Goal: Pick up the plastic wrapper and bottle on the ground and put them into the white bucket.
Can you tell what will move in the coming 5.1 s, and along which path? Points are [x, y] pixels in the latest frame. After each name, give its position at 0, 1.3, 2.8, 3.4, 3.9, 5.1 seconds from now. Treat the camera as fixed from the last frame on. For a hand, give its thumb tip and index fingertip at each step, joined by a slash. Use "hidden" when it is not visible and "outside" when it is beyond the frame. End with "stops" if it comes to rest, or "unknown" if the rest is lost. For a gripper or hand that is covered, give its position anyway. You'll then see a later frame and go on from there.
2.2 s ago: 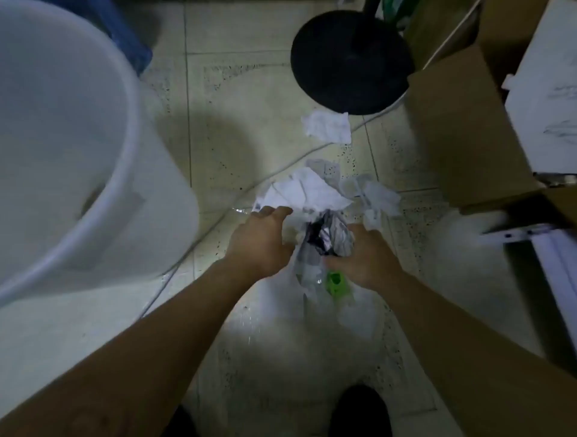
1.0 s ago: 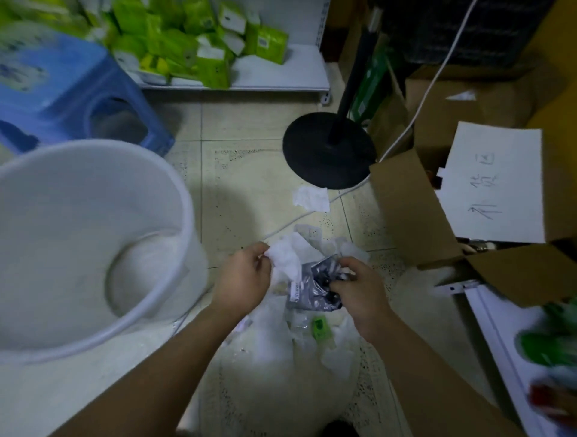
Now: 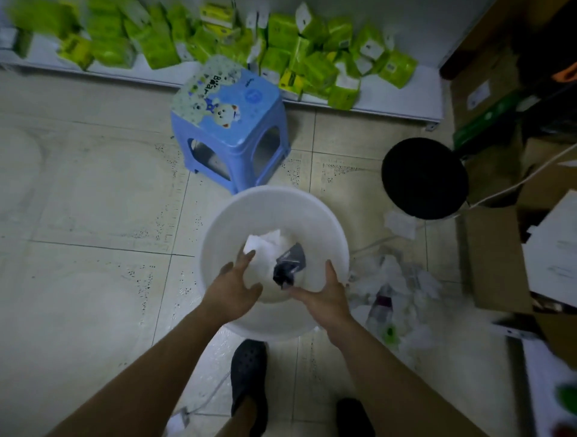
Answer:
small white tissue scrap: hidden [394, 289] [395, 263] [282, 251] hidden hidden
crumpled white tissue: [426, 284] [426, 284] [413, 268] [307, 265] hidden hidden
left hand: [259, 283]/[251, 250] [397, 300]/[392, 276] [404, 261]/[388, 264] [289, 270]/[286, 246] [387, 281]/[392, 261] [385, 294]/[383, 296]
right hand: [287, 287]/[325, 259] [426, 304]/[439, 282] [406, 262]/[403, 259] [302, 276]/[300, 252] [385, 271]/[385, 242] [416, 296]/[415, 295]

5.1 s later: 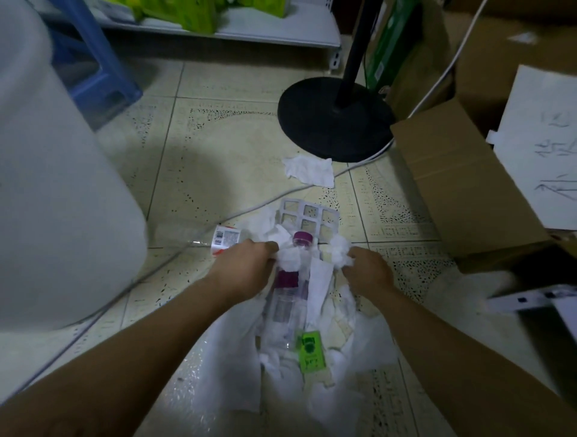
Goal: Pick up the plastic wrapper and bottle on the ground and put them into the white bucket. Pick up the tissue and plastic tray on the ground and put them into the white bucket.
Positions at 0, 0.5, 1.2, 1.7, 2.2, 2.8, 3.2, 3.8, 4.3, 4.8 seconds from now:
thin white tissue piece: [285, 256] [252, 238] outside hidden hidden hidden hidden hidden hidden hidden
white tissue wad: [339, 250] [319, 244] [123, 52] outside hidden hidden hidden hidden hidden hidden
clear bottle with purple cap and label: [288, 290] [288, 290] [288, 290] [288, 290] [288, 290] [288, 290] [287, 283] [264, 89] outside outside
clear bottle with pale blue label: [175, 306] [175, 306] [175, 306] [175, 306] [175, 306] [175, 306] [214, 282] [151, 69] outside outside
left hand: [271, 254]/[271, 260] [235, 212]/[229, 230] outside outside [199, 172]/[202, 112] [208, 307]/[206, 270] [210, 300]/[208, 253] [193, 78]/[148, 5] outside outside
right hand: [349, 267]/[349, 267] [321, 228]/[332, 243] [132, 79]/[115, 50] outside [241, 167]/[244, 93] [269, 286]/[291, 247] [271, 291]/[309, 243] [244, 96]/[299, 33] outside outside

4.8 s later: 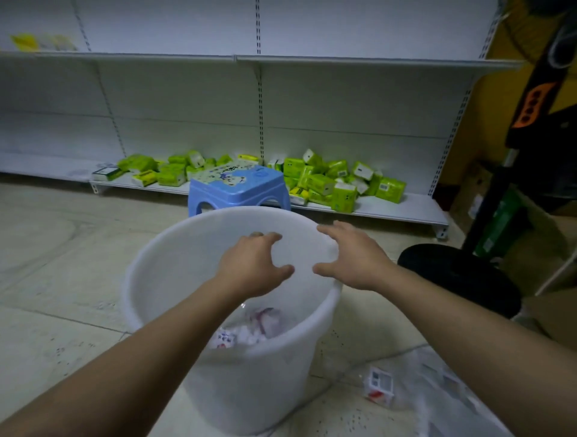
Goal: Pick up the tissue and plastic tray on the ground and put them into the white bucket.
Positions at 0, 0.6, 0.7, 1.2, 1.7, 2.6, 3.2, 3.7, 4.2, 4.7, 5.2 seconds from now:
clear bottle with red and white label: [379, 385] [379, 385] [379, 385] [379, 385] [395, 377] [303, 203] [238, 314] hidden hidden hidden hidden
white tissue piece: outside outside outside outside [490, 420] [347, 234] [258, 329] hidden hidden hidden hidden
thin white tissue scrap: hidden hidden hidden hidden hidden [396, 375] [396, 375] [396, 375] [396, 375] [396, 375] [386, 382]
white plastic grid tray: [444, 380] [444, 380] [444, 380] [444, 380] [444, 380] [444, 380] [444, 380] [444, 380] [444, 380] [443, 372] [438, 368]
left hand: [294, 264]/[279, 229] [443, 346]/[434, 306] [434, 368]/[425, 328] [380, 407]/[376, 355] [395, 399]/[379, 365] [320, 213]/[284, 208] [266, 260]/[246, 232] [396, 282]/[385, 250] [430, 400]/[413, 363] [414, 397]/[404, 370] [393, 404]/[386, 393]
right hand: [310, 268]/[316, 223] [450, 345]/[444, 295] [458, 373]/[453, 329] outside/[465, 399] [487, 424]/[484, 431] [339, 193]/[341, 215] [282, 279]/[286, 226] [417, 302]/[415, 246] [497, 435]/[490, 386] [466, 394]/[461, 373] [451, 383]/[455, 380]

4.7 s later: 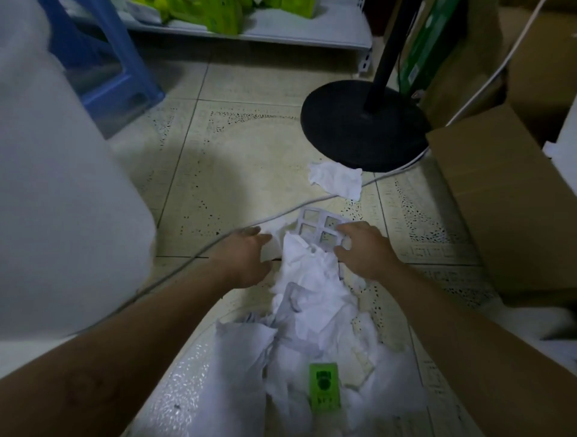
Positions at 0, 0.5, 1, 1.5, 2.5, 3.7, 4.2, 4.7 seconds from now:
thin white tissue scrap: [274, 239] [261, 248] [270, 222] [205, 65] hidden hidden hidden hidden
white plastic grid tray: [322, 228] [321, 224] [330, 220] [263, 86] hidden hidden hidden hidden
white plastic grid tray: hidden hidden [299, 228] [299, 228] [299, 228] [328, 222] [322, 238] [311, 190]
small white tissue wad: [357, 282] [357, 282] [357, 282] [357, 282] [357, 282] [372, 266] [372, 263] [360, 213]
left hand: [274, 261]/[272, 234] [259, 270]/[255, 259] [244, 217]/[252, 217] outside outside [332, 236]/[324, 219] [317, 230]/[312, 237] [303, 183]/[297, 190]
right hand: [336, 248]/[338, 226] [328, 238]/[335, 234] [329, 203]/[321, 216] [261, 75]/[234, 82] [112, 58]/outside [372, 263]/[376, 262] [368, 263]/[376, 260] [345, 212]/[359, 219]

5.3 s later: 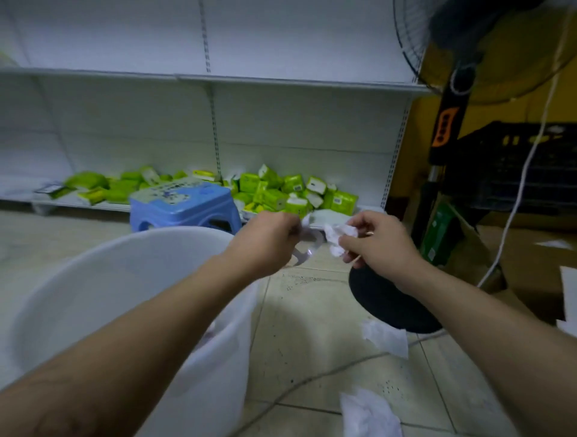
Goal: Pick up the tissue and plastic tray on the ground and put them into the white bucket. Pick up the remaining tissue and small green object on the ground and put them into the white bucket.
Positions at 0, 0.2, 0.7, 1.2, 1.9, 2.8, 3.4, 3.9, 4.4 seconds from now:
white plastic grid tray: [307, 243] [214, 255] hidden hidden hidden hidden hidden hidden hidden
small white tissue wad: [339, 237] [241, 243] hidden hidden hidden hidden hidden hidden hidden
wrinkled square white tissue: [386, 338] [386, 338] [386, 338] [386, 338] [386, 338] [378, 395] [365, 329] [246, 267] hidden
thin white tissue piece: hidden hidden hidden [361, 411] [361, 411] [335, 398] [319, 346] [193, 274] hidden
left hand: [298, 231]/[295, 241] [208, 247]/[208, 249] [217, 284]/[208, 248] [367, 343]/[356, 309] [364, 422]/[357, 388] [317, 381]/[323, 381] [331, 325]/[324, 302] [179, 253]/[186, 249] [252, 285]/[248, 254]
right hand: [341, 240]/[346, 233] [255, 240]/[260, 240] [236, 283]/[237, 242] [401, 340]/[400, 301] [380, 366]/[380, 347] [405, 385]/[388, 385] [366, 335]/[363, 318] [246, 261]/[244, 264] [269, 265]/[275, 232]

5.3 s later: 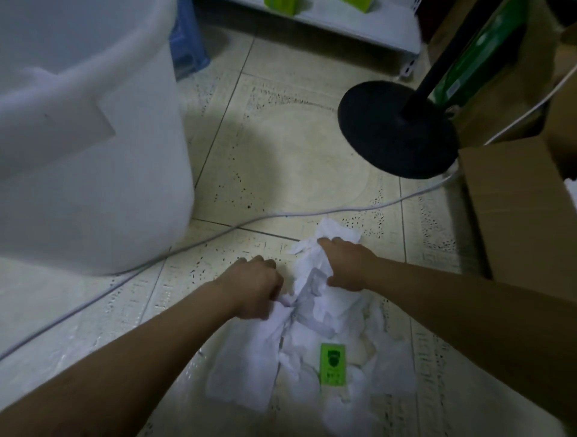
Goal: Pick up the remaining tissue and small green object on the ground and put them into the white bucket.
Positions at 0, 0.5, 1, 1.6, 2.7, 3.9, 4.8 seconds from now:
large white tissue sheet: [248, 356] [270, 308] [267, 251] outside hidden hidden hidden
crumpled white tissue: [321, 252] [321, 252] [329, 210] outside hidden hidden hidden
crumpled white paper ball: hidden hidden [270, 291] [270, 291] [270, 291] [259, 241] outside
clear plastic tray with tissue: [326, 306] [326, 306] [326, 306] [326, 306] [326, 306] [314, 256] [366, 15]
left hand: [270, 311]/[274, 293] [278, 255]/[278, 256] [276, 209]/[276, 205] outside [293, 218]/[302, 162] [272, 256]/[256, 233] outside
right hand: [325, 280]/[321, 237] [333, 247]/[334, 246] [320, 186]/[335, 203] outside [321, 210]/[325, 152] [313, 223]/[309, 224] outside

